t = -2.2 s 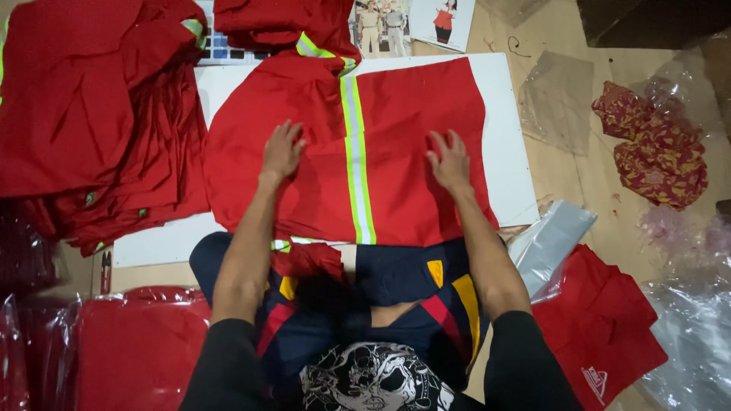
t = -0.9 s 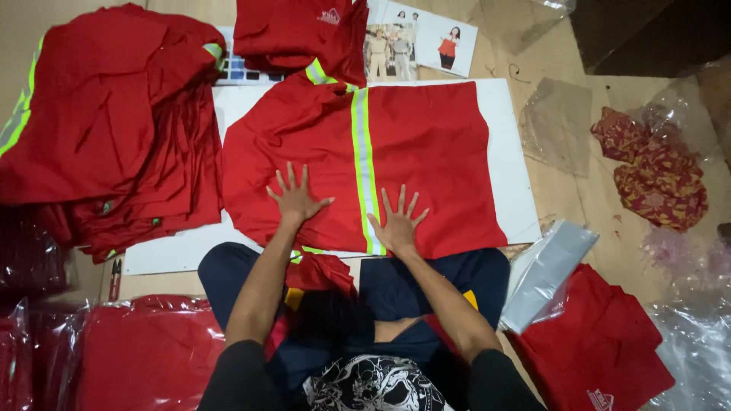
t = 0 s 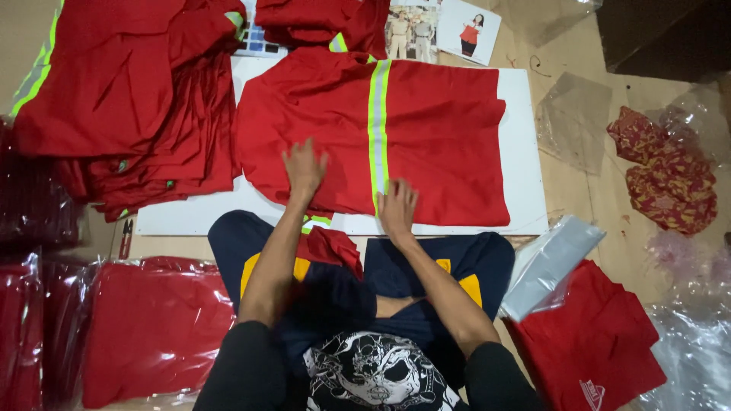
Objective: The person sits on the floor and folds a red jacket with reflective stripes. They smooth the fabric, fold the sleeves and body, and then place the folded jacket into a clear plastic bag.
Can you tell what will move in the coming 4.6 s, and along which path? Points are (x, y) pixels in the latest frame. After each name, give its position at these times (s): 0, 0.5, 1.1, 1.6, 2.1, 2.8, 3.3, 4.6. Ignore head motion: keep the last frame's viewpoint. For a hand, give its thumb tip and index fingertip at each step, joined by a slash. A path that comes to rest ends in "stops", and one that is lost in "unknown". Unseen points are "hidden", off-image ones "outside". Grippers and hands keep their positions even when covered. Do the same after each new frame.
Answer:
left hand: (326, 154)/(311, 139) (274, 159)/(267, 157) (287, 181)/(272, 141) (261, 180)/(260, 168) (274, 184)/(272, 169) (269, 217)/(259, 188) (249, 184)/(257, 170) (270, 146)/(249, 148)
right hand: (378, 192)/(389, 177) (335, 259)/(329, 246) (410, 195)/(427, 171) (441, 199)/(442, 189) (470, 213)/(468, 198) (488, 222)/(488, 213) (518, 219)/(511, 218) (510, 223)/(510, 221)

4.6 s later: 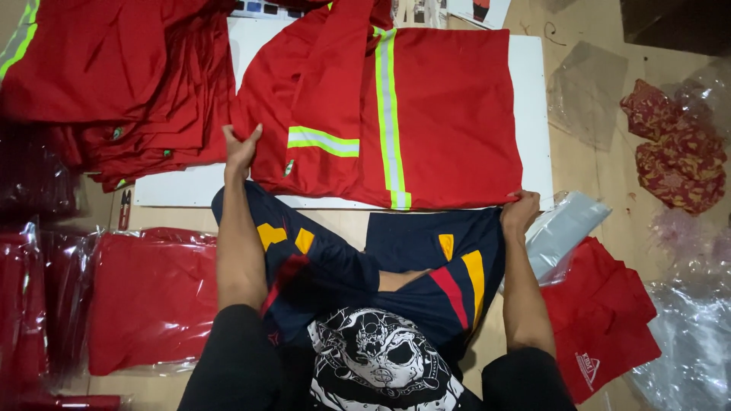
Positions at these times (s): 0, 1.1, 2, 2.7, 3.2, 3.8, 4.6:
left hand: (264, 121)/(242, 122) (286, 167)/(283, 153) (272, 159)/(268, 146) (268, 163)/(263, 157) (265, 139)/(263, 133) (298, 163)/(276, 142) (303, 154)/(288, 140)
right hand: (511, 202)/(511, 200) (516, 176)/(521, 170) (513, 163)/(513, 156) (517, 170)/(521, 167) (516, 161)/(520, 159) (515, 160)/(517, 158) (521, 166)/(525, 165)

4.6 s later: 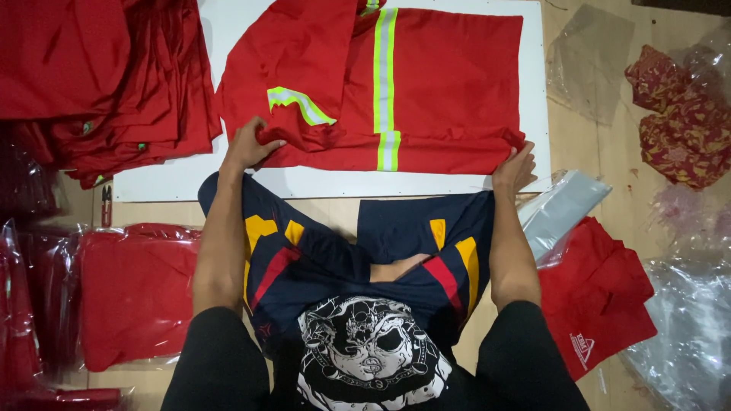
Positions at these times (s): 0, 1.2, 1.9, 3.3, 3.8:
left hand: (286, 145)/(269, 130) (293, 97)/(254, 75) (292, 152)/(273, 144) (284, 144)/(276, 122) (269, 112)/(274, 94)
right hand: (518, 148)/(521, 147) (382, 139)/(382, 130) (382, 149)/(385, 135) (323, 173)/(328, 160) (327, 158)/(334, 142)

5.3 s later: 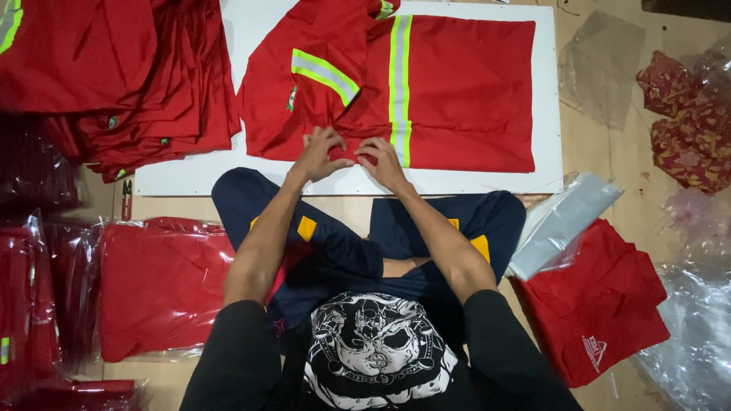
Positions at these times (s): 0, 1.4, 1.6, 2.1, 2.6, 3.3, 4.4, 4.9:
left hand: (351, 164)/(343, 153) (350, 155)/(343, 131) (348, 155)/(341, 131) (350, 155)/(341, 132) (394, 146)/(390, 104) (389, 162)/(389, 144) (396, 128)/(376, 124) (390, 129)/(374, 118)
right hand: (358, 158)/(355, 155) (508, 144)/(502, 117) (508, 136)/(511, 123) (530, 127)/(534, 120) (543, 131)/(546, 132) (528, 160)/(533, 151) (525, 138)/(531, 139) (527, 140)/(531, 143)

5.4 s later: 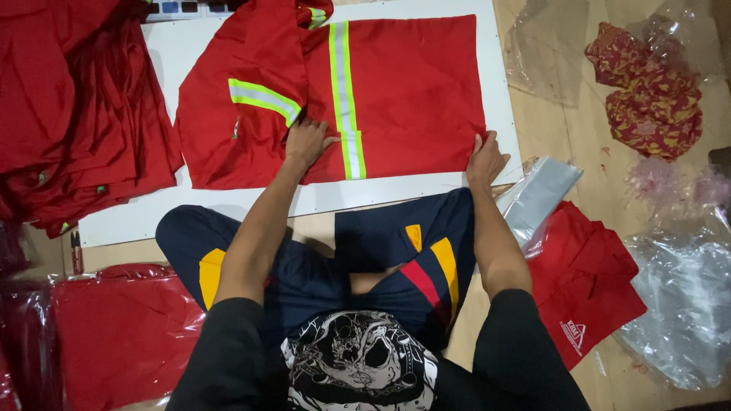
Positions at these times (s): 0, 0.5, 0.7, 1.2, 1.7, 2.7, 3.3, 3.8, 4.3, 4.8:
red jacket with reflective stripes: (333, 100) (330, 100) (331, 103) (333, 104) (332, 110) (332, 110) (332, 110) (332, 110) (337, 113) (327, 118)
left hand: (338, 137)/(322, 130) (356, 161)/(349, 130) (350, 168)/(340, 138) (235, 151)/(207, 136) (236, 165)/(223, 162) (242, 172)/(233, 162) (242, 174)/(238, 166) (245, 174)/(239, 163) (244, 174)/(235, 164) (264, 162)/(260, 154)
right hand: (480, 133)/(484, 138) (436, 145)/(458, 128) (434, 147)/(459, 129) (381, 159)/(392, 137) (313, 178)/(306, 162) (325, 101)/(335, 78) (326, 80)/(342, 84) (390, 66)/(380, 61) (455, 121)/(454, 127) (309, 139)/(303, 129)

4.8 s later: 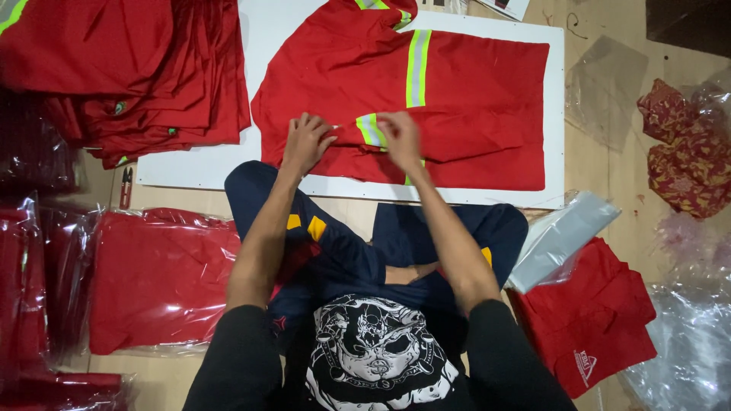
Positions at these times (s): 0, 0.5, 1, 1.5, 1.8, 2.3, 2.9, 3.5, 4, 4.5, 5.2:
left hand: (332, 136)/(329, 128) (335, 141)/(335, 139) (334, 138)/(332, 137) (323, 143)/(315, 123) (318, 145)/(320, 125) (331, 149)/(320, 128) (313, 127)/(315, 129) (342, 138)/(342, 112) (346, 138)/(342, 140) (340, 130)/(341, 134) (344, 132)/(347, 128)
right hand: (381, 122)/(378, 112) (364, 124)/(364, 120) (437, 118)/(432, 119) (450, 143)/(464, 109) (381, 122)/(373, 103) (385, 120)/(384, 117) (391, 120)/(395, 120) (392, 115)/(388, 115) (394, 118)/(393, 121) (395, 114)/(392, 117) (369, 123)/(376, 119)

